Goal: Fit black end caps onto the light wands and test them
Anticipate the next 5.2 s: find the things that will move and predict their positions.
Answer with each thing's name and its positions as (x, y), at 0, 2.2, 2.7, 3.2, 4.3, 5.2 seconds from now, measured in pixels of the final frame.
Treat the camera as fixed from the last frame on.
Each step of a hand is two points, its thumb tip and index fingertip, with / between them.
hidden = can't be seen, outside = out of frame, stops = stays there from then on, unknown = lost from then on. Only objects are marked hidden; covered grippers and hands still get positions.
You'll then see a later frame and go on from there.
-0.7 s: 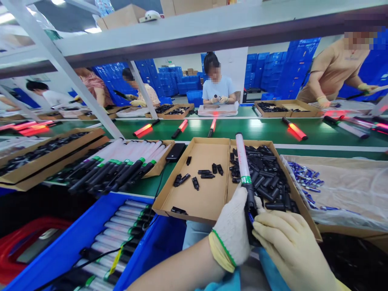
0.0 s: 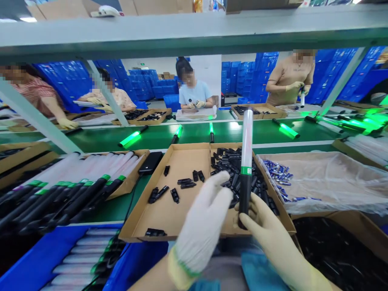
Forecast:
light wand with black handle: (246, 170) (265, 164) (206, 179) (225, 184) (204, 175) (207, 198)
right hand: (239, 211)/(238, 191) (258, 208)/(258, 191) (243, 208)/(238, 205) unknown

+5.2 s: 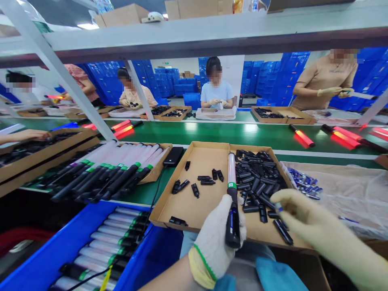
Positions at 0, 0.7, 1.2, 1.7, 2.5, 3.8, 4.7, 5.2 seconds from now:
light wand with black handle: (232, 196) (178, 187) (163, 190) (155, 185) (161, 182) (168, 181) (168, 183) (187, 181)
black plastic cap: (220, 175) (220, 175) (220, 175) (220, 175) (220, 175) (220, 175) (215, 174) (208, 188)
blue battery: (277, 207) (184, 214) (168, 216) (161, 209) (164, 209) (167, 208) (167, 211) (188, 211)
left hand: (229, 195)/(241, 200) (176, 191)/(188, 188) (159, 194)/(174, 190) (153, 191)/(168, 186) (157, 189)/(172, 185) (168, 189)/(177, 186) (164, 190)/(177, 187) (182, 187)/(194, 185)
right hand: (280, 210)/(275, 200) (211, 199)/(198, 196) (191, 195)/(184, 187) (244, 191)/(239, 185) (248, 177)/(245, 177) (260, 189)/(256, 192) (214, 171)/(218, 172) (210, 188)/(204, 183)

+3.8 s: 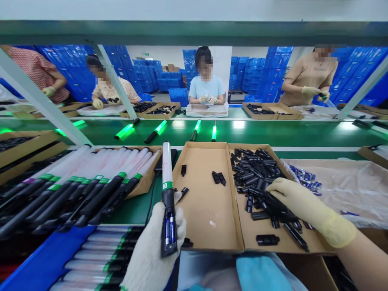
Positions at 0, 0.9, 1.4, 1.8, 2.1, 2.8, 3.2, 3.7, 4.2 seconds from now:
light wand with black handle: (168, 195) (168, 197) (194, 191) (216, 196) (220, 199) (192, 198) (188, 198) (211, 196) (233, 203)
black plastic cap: (222, 179) (217, 178) (216, 197) (239, 234) (250, 237) hidden hidden hidden hidden
black plastic cap: (215, 177) (215, 177) (215, 177) (215, 177) (215, 177) (218, 184) (212, 195) (219, 249) (238, 274)
blue battery: (170, 230) (170, 234) (197, 231) (226, 249) (233, 254) (200, 248) (194, 238) hidden hidden
left hand: (169, 205)/(179, 199) (164, 207)/(179, 200) (186, 202)/(200, 196) (212, 213)/(227, 215) (218, 218)/(233, 212) (188, 216)/(200, 207) (182, 209)/(196, 205) (204, 214)/(210, 209) unknown
right hand: (270, 191)/(264, 195) (216, 175)/(220, 175) (218, 198)/(210, 191) (238, 227)/(228, 211) (252, 217)/(246, 217) (219, 185)/(220, 184) (209, 198)/(205, 203) (223, 234)/(214, 253) (245, 254)/(226, 273)

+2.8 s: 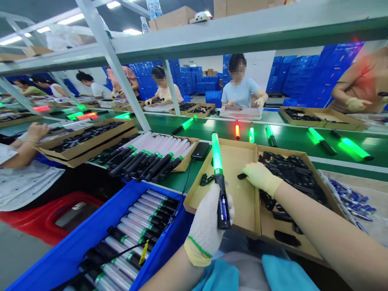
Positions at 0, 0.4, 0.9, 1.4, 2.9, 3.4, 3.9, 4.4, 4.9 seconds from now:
light wand with black handle: (219, 178) (204, 167) (230, 174) (260, 187) hidden outside stops
light wand with black handle: hidden hidden hidden hidden (166, 156) (213, 167) (300, 189) (304, 196) (291, 192)
black plastic cap: (242, 176) (234, 179) (236, 210) (255, 231) hidden hidden hidden hidden hidden
blue battery: (224, 209) (219, 203) hidden hidden hidden hidden hidden hidden hidden
left hand: (218, 184)/(226, 183) (213, 180)/(223, 182) (229, 189)/(233, 188) unknown
right hand: (243, 177)/(244, 176) (234, 180)/(229, 185) (244, 201)/(235, 211) (259, 215)/(243, 221) unknown

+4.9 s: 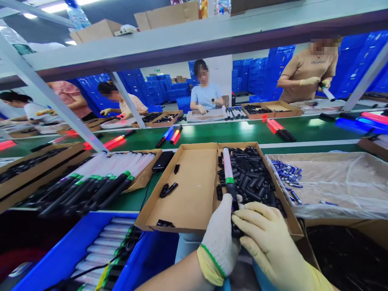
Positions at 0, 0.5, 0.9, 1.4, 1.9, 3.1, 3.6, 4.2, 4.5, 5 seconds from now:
light wand with black handle: (230, 188) (229, 190) (237, 191) (235, 190) (228, 179) (219, 188) (144, 183) (162, 183) (165, 185) (178, 183)
black plastic cap: (166, 224) (166, 224) (166, 224) (166, 224) (166, 224) (166, 224) (181, 207) (194, 192) (189, 199) (186, 193)
blue battery: hidden hidden (272, 202) (244, 212) (225, 194) hidden hidden hidden hidden hidden
left hand: (231, 194)/(239, 202) (229, 193)/(238, 198) (237, 195)/(241, 203) (235, 204)/(237, 198) (223, 181)/(233, 188) (185, 207)/(193, 201) (114, 194)/(127, 188) (128, 194)/(143, 190) (132, 195)/(145, 195) (145, 193)/(158, 195)
right hand: (241, 237)/(230, 224) (299, 184)/(299, 187) (278, 205)/(273, 199) (244, 223)/(245, 230) (274, 182)/(269, 181) (201, 224)/(193, 212) unknown

